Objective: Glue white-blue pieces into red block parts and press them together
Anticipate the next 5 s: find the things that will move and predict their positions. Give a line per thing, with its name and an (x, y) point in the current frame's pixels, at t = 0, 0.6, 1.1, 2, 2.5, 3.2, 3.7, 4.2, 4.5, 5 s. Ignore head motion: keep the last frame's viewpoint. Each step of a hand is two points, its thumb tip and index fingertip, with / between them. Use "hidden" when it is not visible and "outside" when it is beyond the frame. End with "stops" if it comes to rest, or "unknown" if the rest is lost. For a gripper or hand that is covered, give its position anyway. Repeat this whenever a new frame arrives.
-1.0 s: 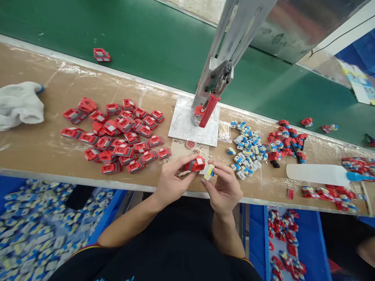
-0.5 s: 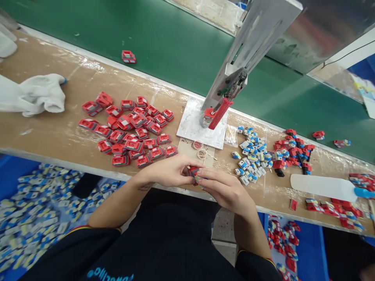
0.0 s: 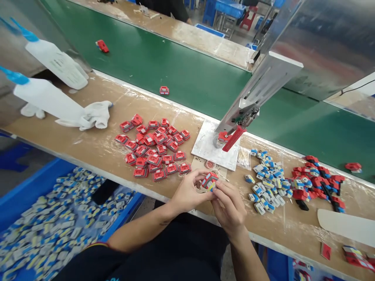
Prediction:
red press lever handle: (233, 139) (284, 121) (299, 61) (299, 61) (309, 101) (236, 136) stops
red block with white-blue insert: (223, 137) (223, 137) (223, 137) (246, 138) (275, 138) stops
red block part: (206, 180) (167, 153) (190, 142) (225, 134) stops
white-blue piece: (212, 186) (170, 162) (189, 150) hidden hidden hidden hidden hidden hidden hidden
red block part: (165, 91) (165, 91) (165, 91) (165, 91) (165, 91) (165, 91) (183, 111) (198, 128) (207, 156) (207, 160)
left hand: (222, 199)/(212, 177) (176, 167)/(166, 149) (194, 155)/(190, 142) (221, 143)/(222, 135) (223, 143)/(225, 136) (222, 143)/(227, 140) unknown
right hand: (215, 197)/(212, 191) (307, 170)/(294, 120) (218, 144)/(224, 139) (250, 116)/(252, 117) unknown

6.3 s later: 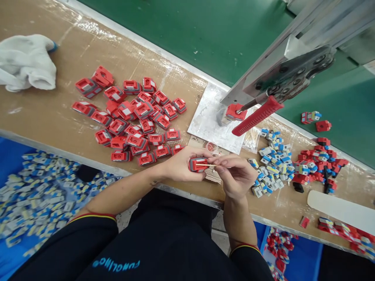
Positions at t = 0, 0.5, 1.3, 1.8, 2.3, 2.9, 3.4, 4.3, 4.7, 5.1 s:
red block part: (199, 164) (199, 155) (229, 158) (226, 153) (229, 155) (229, 156) (229, 156) (232, 160) (240, 168) (229, 164)
glue cotton swab: (207, 165) (231, 157) (217, 162) (226, 160) (223, 162) (221, 162) (218, 164) (213, 168) (224, 165) (219, 161)
left hand: (207, 176)/(214, 169) (204, 170)/(198, 151) (213, 171)/(211, 157) (211, 167)/(206, 152) (212, 168)/(212, 156) (211, 167)/(212, 156) (210, 166)/(213, 156) (210, 166)/(212, 159) (209, 164)/(212, 157) (205, 159)/(203, 148)
right hand: (217, 166)/(219, 167) (238, 157)/(240, 161) (226, 165)/(227, 169) (232, 161)/(231, 166) (233, 164)/(236, 168) (229, 163)/(231, 169) (226, 165)/(227, 170) (223, 168)/(224, 176) (238, 168)/(239, 172) (222, 167)/(222, 159)

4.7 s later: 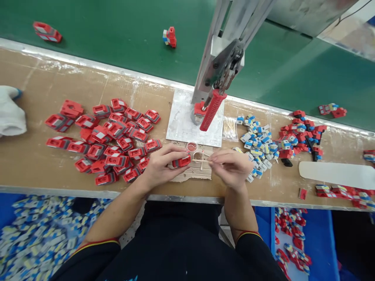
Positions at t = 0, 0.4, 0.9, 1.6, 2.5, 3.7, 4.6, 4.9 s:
red block part: (200, 109) (200, 109) (200, 109) (200, 109) (200, 109) (218, 118) (258, 73) (258, 73)
red block part: (181, 162) (176, 157) (178, 160) (187, 191) (172, 184) (117, 142) (206, 106) (203, 107)
white-blue piece: (237, 151) (237, 151) (245, 154) (206, 188) (180, 187) (141, 149) hidden hidden
left hand: (190, 164)/(190, 156) (185, 160)/(179, 150) (189, 164)/(185, 151) (203, 192)/(202, 180) (181, 195)/(169, 162) (137, 150)/(130, 139) (204, 117)/(199, 107) (204, 117)/(200, 108)
right hand: (212, 160)/(212, 164) (205, 163)/(204, 155) (237, 156)/(237, 147) (206, 188)/(205, 181) (222, 178)/(232, 153) (212, 119)/(218, 118) unknown

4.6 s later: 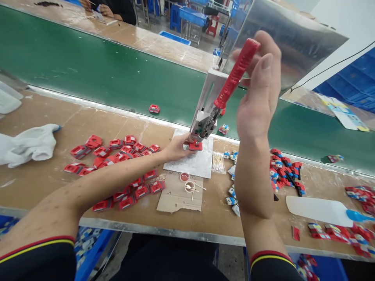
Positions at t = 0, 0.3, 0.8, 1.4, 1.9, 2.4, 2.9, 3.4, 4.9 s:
red press lever handle: (237, 73) (180, 168) (183, 148) (197, 146) (198, 150) stops
red block part: (154, 109) (154, 109) (154, 109) (154, 109) (177, 115) (161, 190) (152, 193) (145, 192) (152, 190)
glue cotton swab: (199, 187) (199, 187) (199, 187) (199, 187) (199, 187) (191, 192) (181, 199) (180, 198) (178, 197)
left hand: (195, 152)/(191, 145) (195, 152)/(192, 146) (197, 152)/(194, 146) (191, 153)/(191, 148) (181, 118)/(180, 114) (174, 197)/(176, 187) (178, 203)/(178, 192) (178, 202)/(175, 192) (176, 199)/(174, 192)
right hand: (273, 73)/(255, 44) (242, 219)/(198, 187) (188, 206)/(187, 189) (177, 172)/(184, 174) (202, 200)/(200, 192) (190, 188)/(186, 191) (185, 197)/(188, 197) (182, 197)/(185, 197) (182, 196)/(183, 202)

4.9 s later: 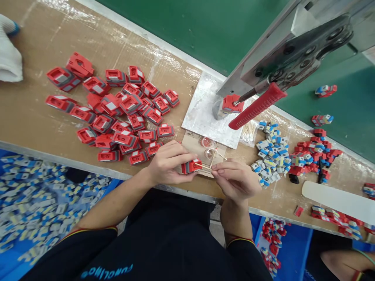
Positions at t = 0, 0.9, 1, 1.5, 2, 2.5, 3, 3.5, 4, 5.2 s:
red block part: (192, 166) (191, 164) (192, 164) (192, 164) (193, 164) (191, 162) (192, 163) (199, 166) (200, 172) (197, 218)
white-blue piece: hidden hidden hidden hidden hidden hidden hidden (273, 177) (277, 178) (207, 210)
glue cotton swab: (203, 166) (209, 167) (209, 166) (208, 164) (214, 154) (205, 169) (221, 162) (220, 156) stops
left hand: (198, 166)/(198, 159) (196, 163)/(198, 157) (197, 163)/(198, 157) (196, 163)/(199, 157) (197, 164)/(198, 158) (196, 162)/(199, 156) (198, 165)/(198, 157) (195, 160)/(196, 158) (197, 163)/(200, 158) (201, 210)/(210, 191)
right hand: (211, 168)/(214, 176) (220, 168)/(223, 176) (216, 166)/(219, 174) (215, 164)/(217, 173) (217, 155)/(217, 161) (213, 170)/(217, 178) (226, 163)/(229, 169) (263, 168)/(262, 164) (267, 179)/(271, 172) (206, 211)/(201, 198)

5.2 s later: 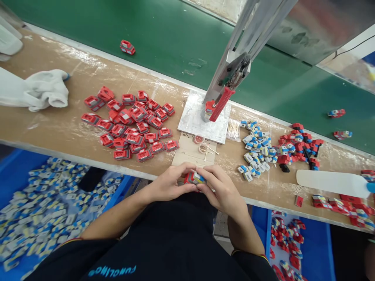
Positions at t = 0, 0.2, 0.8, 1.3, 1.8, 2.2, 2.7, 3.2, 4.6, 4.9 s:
red press lever handle: (221, 105) (221, 105) (221, 105) (222, 106) outside outside outside outside (228, 110) (219, 106)
red block part: (210, 106) (210, 106) (210, 106) (210, 106) (210, 106) (208, 122) (246, 95) (272, 80) stops
white-blue piece: hidden hidden hidden hidden hidden (209, 117) (229, 105) (270, 81) hidden hidden
red block part: (189, 178) (189, 168) (191, 165) (157, 133) (160, 131) (159, 127) (161, 113) (203, 104) (215, 112) (211, 111)
white-blue piece: (198, 179) (198, 166) (189, 175) (156, 140) (161, 137) (160, 133) (164, 117) hidden hidden hidden
left hand: (197, 187)/(202, 171) (193, 174)/(196, 163) (193, 187)/(193, 154) (165, 145)/(151, 128) (158, 139)/(155, 122) (152, 131)/(151, 113) (158, 107)/(164, 110) (207, 110)/(207, 98) (211, 113)/(216, 108) (209, 116)/(215, 109)
right hand: (199, 184)/(192, 165) (202, 190)/(204, 155) (187, 185)/(197, 162) (220, 133)/(213, 124) (268, 66)/(275, 53) (204, 127)/(204, 120) (243, 92)/(250, 92) (312, 8)/outside (220, 117)/(233, 133) (209, 117)/(221, 131)

